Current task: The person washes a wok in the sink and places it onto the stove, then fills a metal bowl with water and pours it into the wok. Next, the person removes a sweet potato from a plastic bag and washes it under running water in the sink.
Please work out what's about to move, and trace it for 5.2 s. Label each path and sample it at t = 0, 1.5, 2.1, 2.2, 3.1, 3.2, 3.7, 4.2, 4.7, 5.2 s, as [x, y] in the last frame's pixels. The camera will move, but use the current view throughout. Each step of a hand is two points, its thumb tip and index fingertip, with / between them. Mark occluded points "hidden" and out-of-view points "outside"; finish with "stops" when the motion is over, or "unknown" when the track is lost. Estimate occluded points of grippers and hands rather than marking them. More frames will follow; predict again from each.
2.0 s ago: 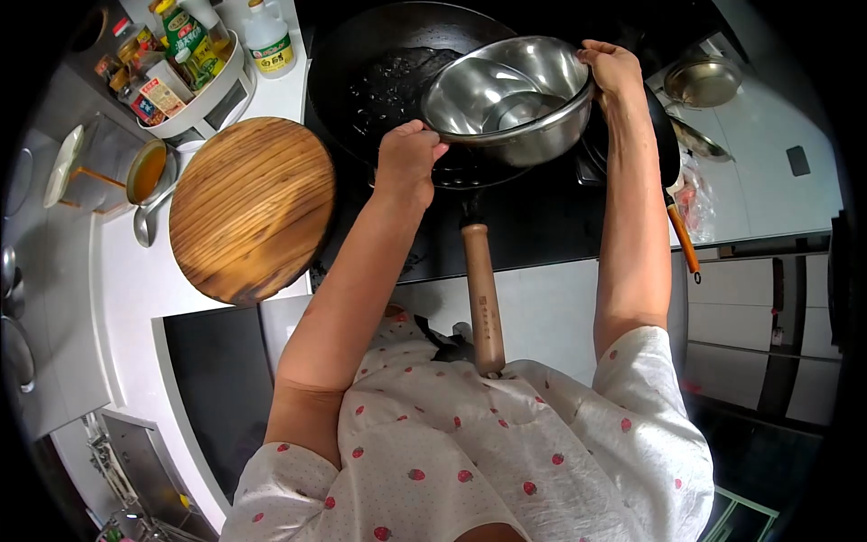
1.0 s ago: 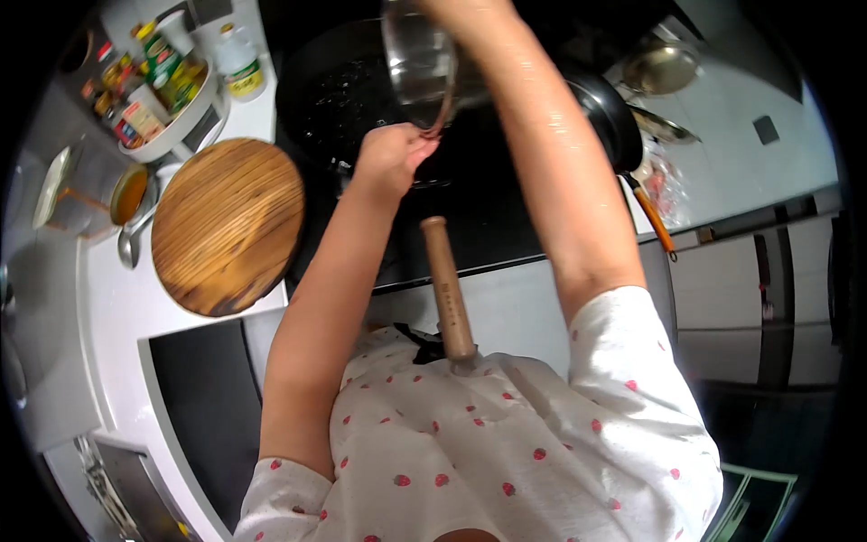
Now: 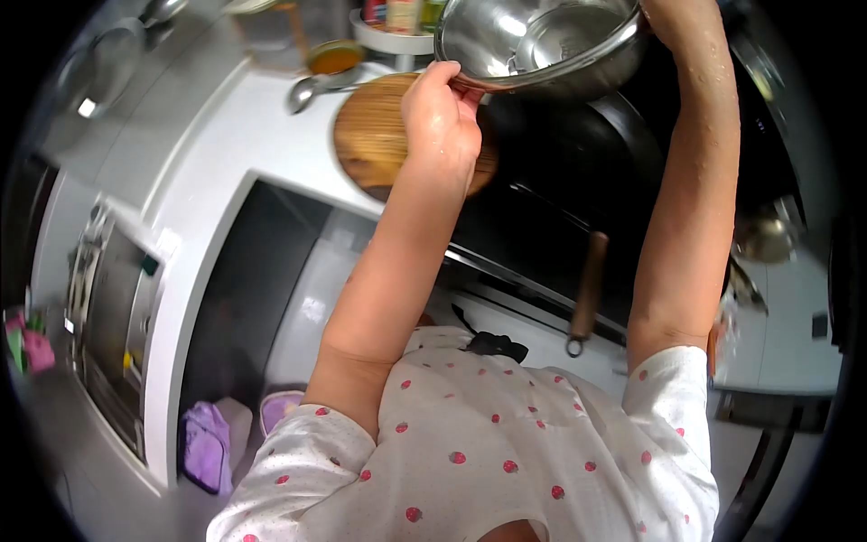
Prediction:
stainless steel bowl: [542, 38] [123, 333] [107, 334] [107, 334] [107, 334] [107, 334] [116, 348] [126, 353] stops
left hand: [451, 62]/[449, 59] [132, 364]/[136, 370] [74, 352]/[75, 351] [66, 352]/[68, 349] [115, 363]/[115, 357] [127, 367]/[128, 362] [134, 377]/[135, 376] [142, 384]/[145, 382] [150, 384]/[154, 385] [152, 384]/[155, 385]
right hand: outside [135, 299]/[132, 292] [78, 348]/[73, 338] [73, 349]/[67, 338] [119, 361]/[121, 361] [133, 359]/[137, 358] [150, 316]/[147, 302] [159, 322]/[158, 312] [157, 325]/[161, 317] [154, 327]/[155, 314]

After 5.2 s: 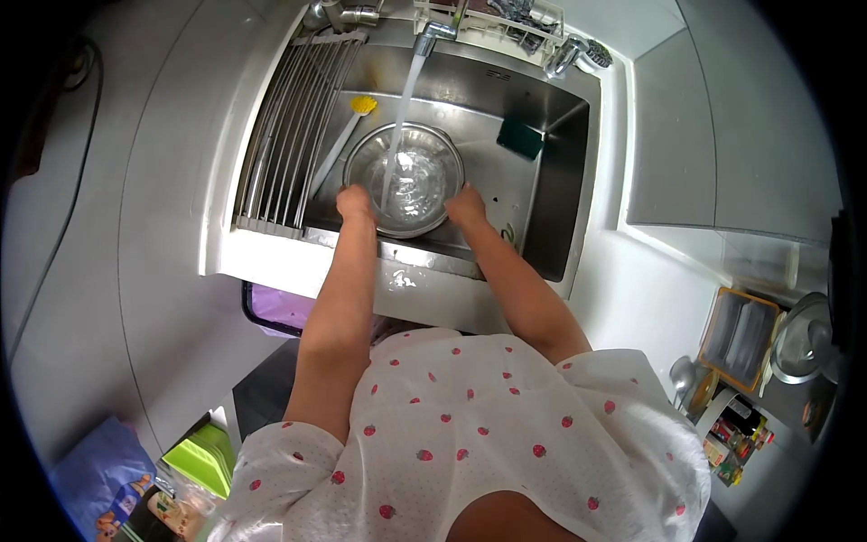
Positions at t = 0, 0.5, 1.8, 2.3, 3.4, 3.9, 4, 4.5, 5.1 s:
right hand: [450, 200]/[464, 189] [452, 198]/[466, 183] [451, 195]/[465, 181] [449, 194]/[463, 181] [446, 189]/[457, 177] [445, 186]/[455, 174] [440, 186]/[449, 174] stops

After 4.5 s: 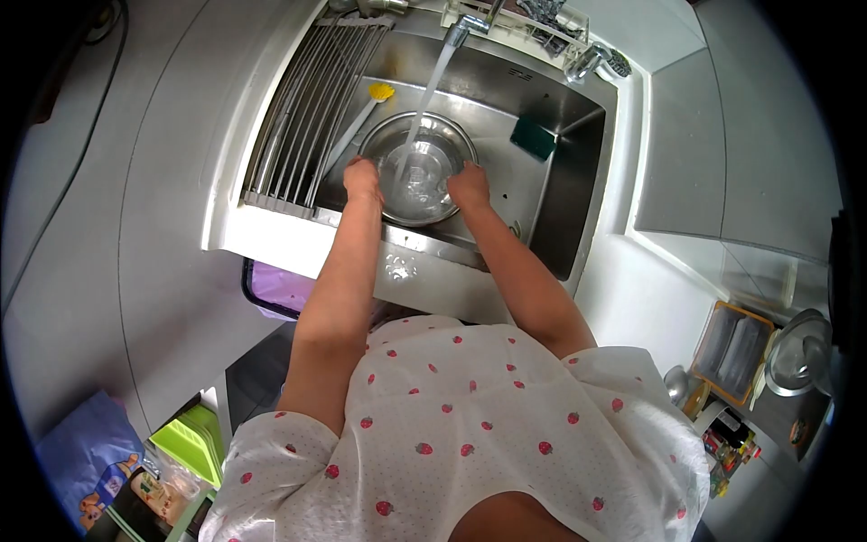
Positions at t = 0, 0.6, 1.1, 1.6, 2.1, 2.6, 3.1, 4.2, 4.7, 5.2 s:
left hand: [367, 157]/[370, 155] [368, 157]/[368, 153] [371, 155]/[373, 151] [372, 152]/[369, 145] [372, 146]/[367, 138] [374, 141]/[368, 134] [369, 136]/[371, 133] [377, 130]/[372, 120] [378, 85]/[379, 77] [387, 11]/[402, 5]
right hand: [456, 177]/[463, 168] [454, 179]/[463, 170] [441, 176]/[455, 161] [443, 174]/[454, 161] [436, 172]/[446, 157] [438, 161]/[444, 146] [434, 161]/[437, 148] [394, 144]/[396, 129] [375, 90]/[386, 78] [381, 10]/[407, 7]

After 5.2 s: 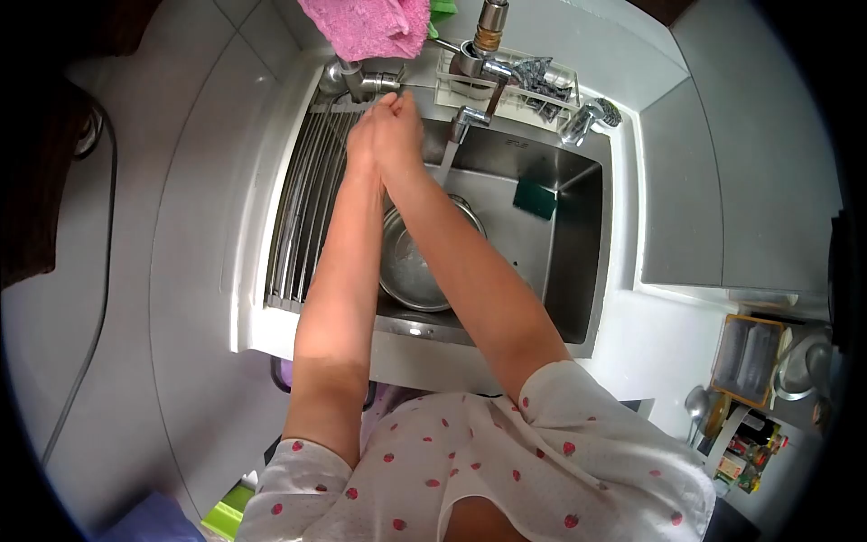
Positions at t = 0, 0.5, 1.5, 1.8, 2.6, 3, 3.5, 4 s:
stainless steel bowl: [423, 257] [423, 257] [423, 257] [432, 252] [600, 355] [650, 501] outside outside
left hand: [384, 105]/[396, 94] [386, 85]/[400, 76] [396, 220]/[388, 208] [378, 238]/[375, 236] [486, 290]/[494, 263] [639, 422]/[650, 394] outside outside
right hand: [378, 106]/[401, 95] [380, 82]/[414, 71] [449, 220]/[459, 207] [487, 253]/[490, 247] [643, 333]/[650, 311] [667, 481]/[679, 465] outside outside

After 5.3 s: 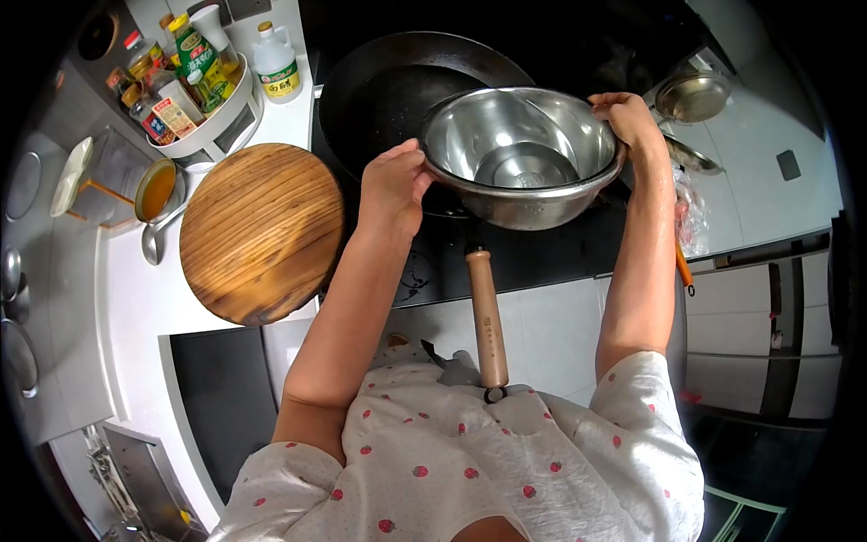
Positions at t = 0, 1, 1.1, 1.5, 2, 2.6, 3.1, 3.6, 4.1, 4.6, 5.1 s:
stainless steel bowl: [523, 156] [526, 151] [528, 150] [534, 146] [542, 145] [249, 188] [117, 455] [130, 492] [124, 496] [127, 446] [126, 395]
left hand: [414, 148]/[422, 142] [426, 161]/[438, 152] [427, 162]/[439, 154] [440, 168]/[445, 162] [440, 153]/[445, 143] [147, 326]/[130, 281] [130, 496]/[120, 484] [158, 508]/[157, 502] [152, 485]/[147, 477] [141, 479]/[135, 477] [130, 437]/[121, 434]
right hand: [594, 113]/[590, 104] [594, 88]/[596, 89] [597, 85]/[600, 87] [606, 79]/[607, 81] [613, 89]/[612, 89] outside [86, 406]/[78, 388] [104, 498]/[96, 490] [125, 539]/[120, 536] [118, 430]/[110, 419] [133, 368]/[129, 360]

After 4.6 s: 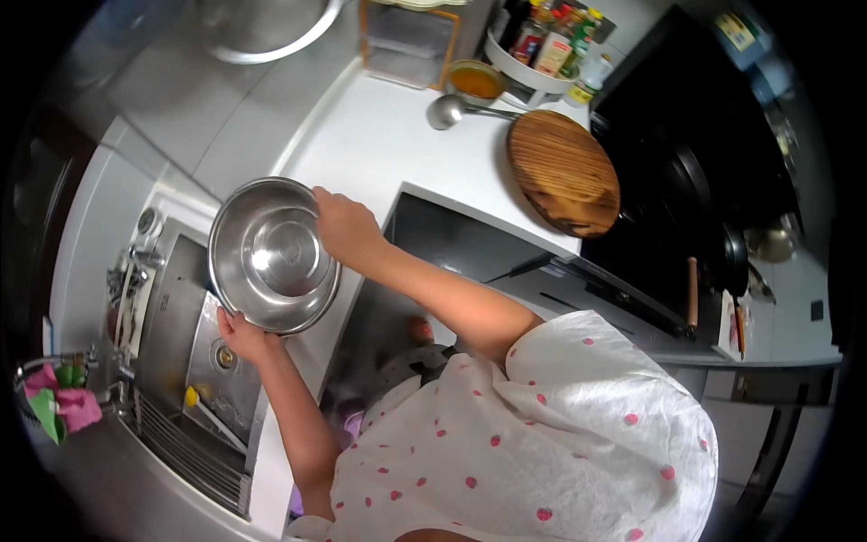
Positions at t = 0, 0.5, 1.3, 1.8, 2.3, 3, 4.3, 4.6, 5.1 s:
stainless steel bowl: [275, 255] [329, 202] [386, 202] [386, 202] hidden hidden hidden hidden hidden
left hand: [241, 311]/[224, 306] [282, 250]/[260, 241] [585, 245]/[587, 235] [693, 382]/[694, 375] [722, 393]/[723, 391] [747, 358]/[750, 352] [753, 333]/[755, 331] [755, 329]/[751, 324] [750, 318]/[749, 318]
right hand: [326, 218]/[324, 199] [394, 179]/[393, 170] [596, 264]/[592, 250] [690, 390]/[692, 383] [718, 399]/[719, 395] [742, 375]/[744, 372] [753, 332]/[752, 332] stops

